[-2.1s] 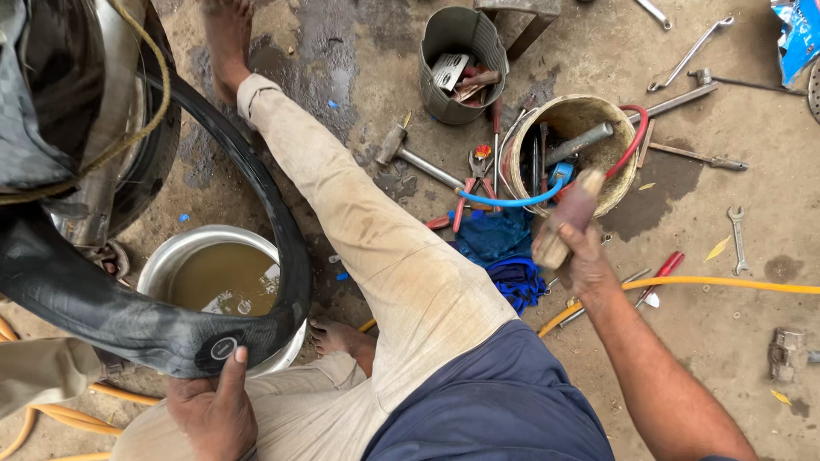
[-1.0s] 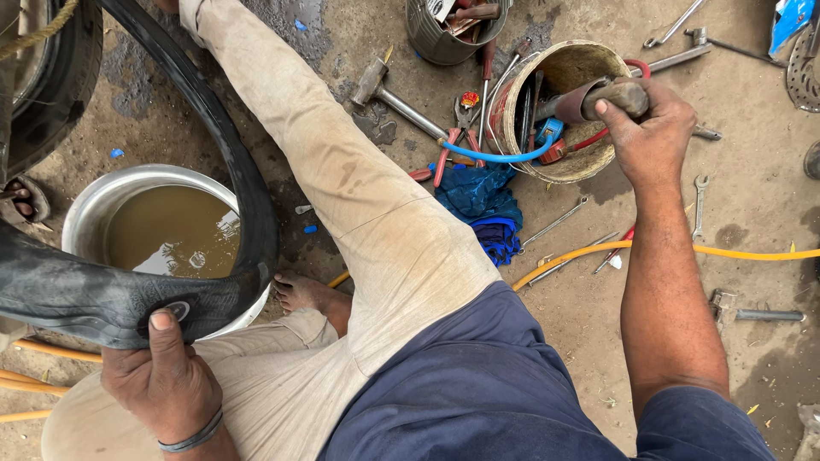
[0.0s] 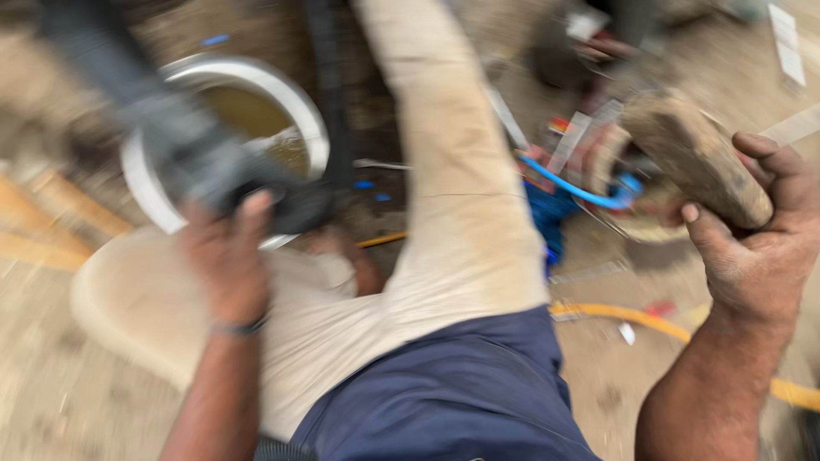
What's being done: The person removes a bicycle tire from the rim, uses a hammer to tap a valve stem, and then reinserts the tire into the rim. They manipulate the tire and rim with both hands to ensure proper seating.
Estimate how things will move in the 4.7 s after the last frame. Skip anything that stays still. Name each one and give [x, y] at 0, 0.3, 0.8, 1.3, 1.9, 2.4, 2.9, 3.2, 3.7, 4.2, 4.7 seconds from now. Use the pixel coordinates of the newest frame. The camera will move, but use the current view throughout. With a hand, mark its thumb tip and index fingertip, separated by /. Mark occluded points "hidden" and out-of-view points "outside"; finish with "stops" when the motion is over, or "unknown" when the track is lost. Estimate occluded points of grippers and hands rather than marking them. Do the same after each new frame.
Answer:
black rubber inner tube: [186, 141] [239, 127] [230, 122] [274, 101] [269, 94] [293, 56] [281, 61] [278, 44] [266, 42] [267, 50] [279, 47]
thick wooden stick: [698, 156] [370, 139] [341, 159] [351, 147] [339, 137] [361, 108] [336, 144] [345, 138] [339, 131] [332, 135] [341, 138]
grey metal pipe: [663, 162] [663, 162] [663, 162] [663, 162] [677, 166] [537, 99] [395, 148] [392, 141] [426, 159] [567, 137] [534, 95]
left hand: [265, 195]/[240, 173] [276, 195]/[254, 159] [297, 202]/[182, 155] [335, 194]/[312, 142] [333, 183]/[318, 130] [371, 144]/[338, 101] [359, 152]/[328, 113] [356, 144]/[326, 105] [347, 148]/[313, 103] [344, 144]/[312, 106] [353, 139]/[320, 105]
right hand: [687, 208]/[727, 169] [413, 147]/[384, 120] [381, 159]/[356, 137] [402, 133]/[391, 80] [677, 128]/[677, 148] [540, 162]/[581, 164] [435, 169]/[418, 167] [434, 172]/[451, 161] [422, 170]/[436, 156] [460, 151]/[466, 153] [474, 159]/[476, 157]

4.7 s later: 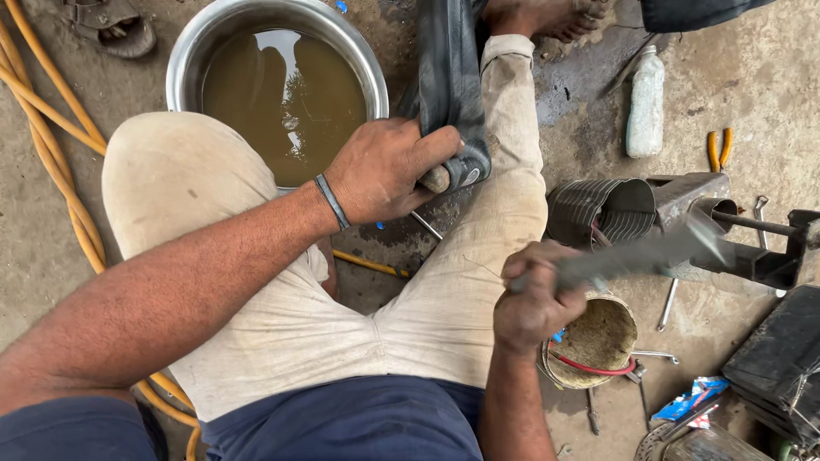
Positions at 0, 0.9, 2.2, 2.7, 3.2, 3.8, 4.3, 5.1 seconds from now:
black rubber inner tube: [451, 83] [443, 81] [432, 73] [428, 76] [427, 77] [409, 66] [422, 73] [424, 79]
thick wooden stick: [438, 177] [436, 171] [433, 167] [425, 168] [429, 156] [419, 147] [428, 161] [432, 166]
grey metal pipe: [621, 260] [601, 275] [578, 224] [489, 202] [504, 248] [466, 196] [580, 274] [594, 271]
left hand: [440, 182]/[450, 146] [447, 192]/[446, 145] [458, 198]/[437, 147] [442, 195]/[436, 144] [451, 185]/[431, 143] [443, 175]/[416, 142] [445, 192]/[434, 145] [423, 186]/[435, 145]
right hand: [525, 263]/[520, 260] [502, 243]/[502, 242] [507, 246]/[515, 247] [482, 235]/[498, 234] [475, 236]/[494, 240] [470, 236]/[484, 239] [478, 246]/[480, 253] [492, 260]/[489, 256]

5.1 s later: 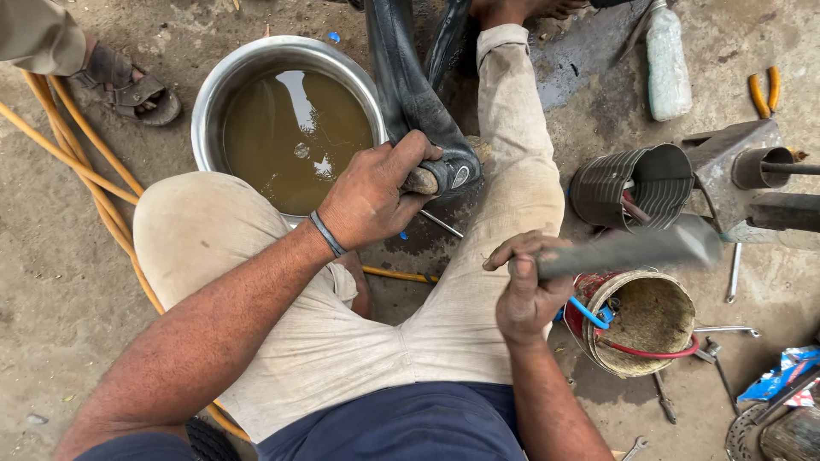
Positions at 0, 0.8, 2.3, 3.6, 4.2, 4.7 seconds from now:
black rubber inner tube: [410, 92] [413, 93] [420, 102] [389, 139] [394, 151] [413, 154]
thick wooden stick: [433, 174] [430, 176] [454, 164] hidden hidden hidden
grey metal pipe: [618, 252] [616, 245] [576, 208] [628, 305] stops
left hand: [429, 194]/[431, 153] [437, 193]/[433, 154] [419, 190]/[429, 156] [375, 191]/[371, 127] [406, 213]/[407, 199] [438, 204]/[444, 202]
right hand: [509, 256]/[507, 252] [511, 264]/[508, 255] [496, 245]/[485, 232] [612, 277]/[620, 271] [537, 255]/[532, 258] [508, 258]/[505, 258]

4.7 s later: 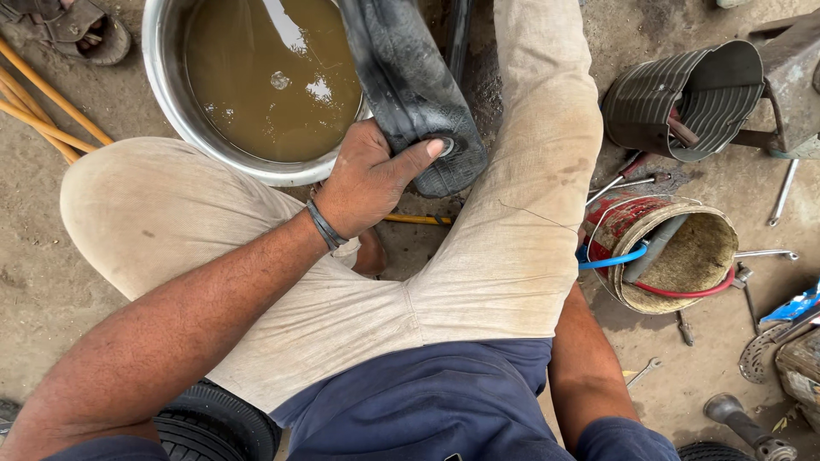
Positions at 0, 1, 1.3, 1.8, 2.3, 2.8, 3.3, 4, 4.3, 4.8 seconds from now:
black rubber inner tube: [407, 83] [421, 85] [425, 79] [430, 72] [441, 75] [441, 79] [438, 83] [432, 75] [431, 77] [440, 76]
small amber-handled screwdriver: hidden [616, 221] [511, 183] [481, 175] [477, 163] [471, 161] [480, 174] [472, 171] [468, 170] [474, 186]
left hand: [441, 147]/[449, 142] [436, 127]/[404, 170] [443, 122]/[413, 166] [451, 154]/[435, 158] [456, 155]/[434, 162] [452, 155]/[430, 157] [451, 162]/[435, 158] [448, 161]/[426, 162] [449, 160]/[434, 157] [444, 167]/[431, 157]
right hand: [525, 191]/[522, 190] [618, 227]/[625, 206] [506, 193]/[515, 171] [478, 186]/[488, 176] [470, 172]/[483, 168] [462, 171]/[480, 160] [471, 183]/[493, 168] [461, 180]/[482, 164] [458, 181]/[475, 164] [458, 180]/[472, 170]

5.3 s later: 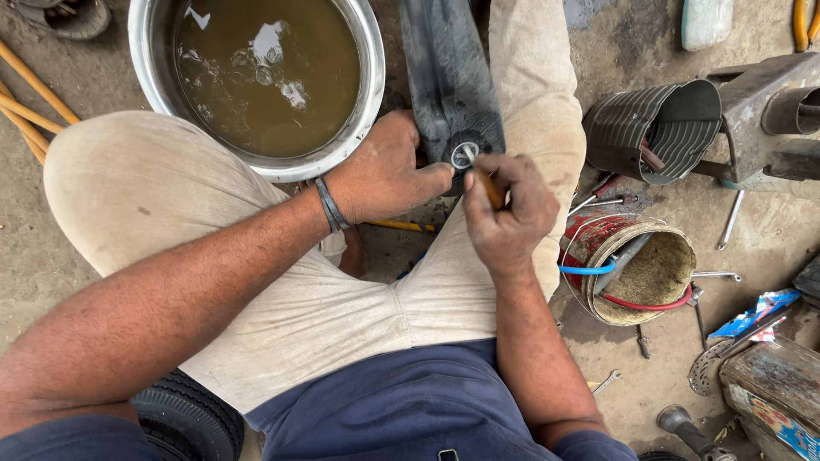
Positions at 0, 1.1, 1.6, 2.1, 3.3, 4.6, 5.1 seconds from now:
black rubber inner tube: [451, 83] outside [421, 45] [384, 0] outside outside [542, 11]
small amber-handled screwdriver: [486, 182] hidden [482, 137] hidden hidden hidden hidden
orange air hose: [23, 118] [23, 118] [23, 118] [23, 118] [100, 227] [85, 291] outside
left hand: [448, 173]/[443, 166] [497, 137]/[464, 121] [434, 141]/[424, 115] outside [164, 147]/[74, 177] [162, 254]/[152, 252] [227, 108]/[203, 99]
right hand: [474, 177]/[485, 170] [507, 145]/[496, 140] [488, 134]/[477, 135] [588, 129]/[583, 111] [537, 151]/[540, 141] [514, 139]/[523, 126] [509, 155]/[515, 149]

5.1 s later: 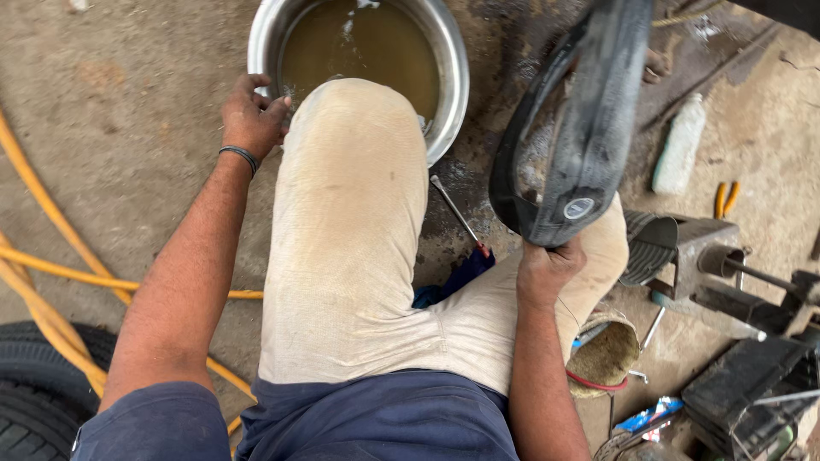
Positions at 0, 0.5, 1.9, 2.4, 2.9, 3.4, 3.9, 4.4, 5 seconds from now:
black rubber inner tube: [596, 128] [569, 150] [498, 159] [505, 146] [543, 109] [515, 78] [504, 83] [503, 86] [514, 91]
small amber-handled screwdriver: hidden hidden hidden hidden [506, 244] [516, 219] [521, 213] [525, 210] [558, 239]
round metal basin: [359, 70] [353, 76] [103, 120] [181, 137] stops
left hand: [293, 98]/[270, 81] [259, 82]/[243, 88] outside [44, 39]/[37, 60] [559, 181]/[542, 180] [502, 140]/[529, 145] [487, 154]/[509, 154] [483, 151]/[509, 150] [497, 162]/[505, 158]
right hand: [534, 225]/[541, 222] [530, 216]/[538, 217] [504, 210]/[512, 232] [503, 207]/[516, 219] [497, 232]/[510, 224] [498, 213]/[504, 208] [510, 207]/[509, 211] [516, 204]/[510, 204] [539, 230]/[575, 212]

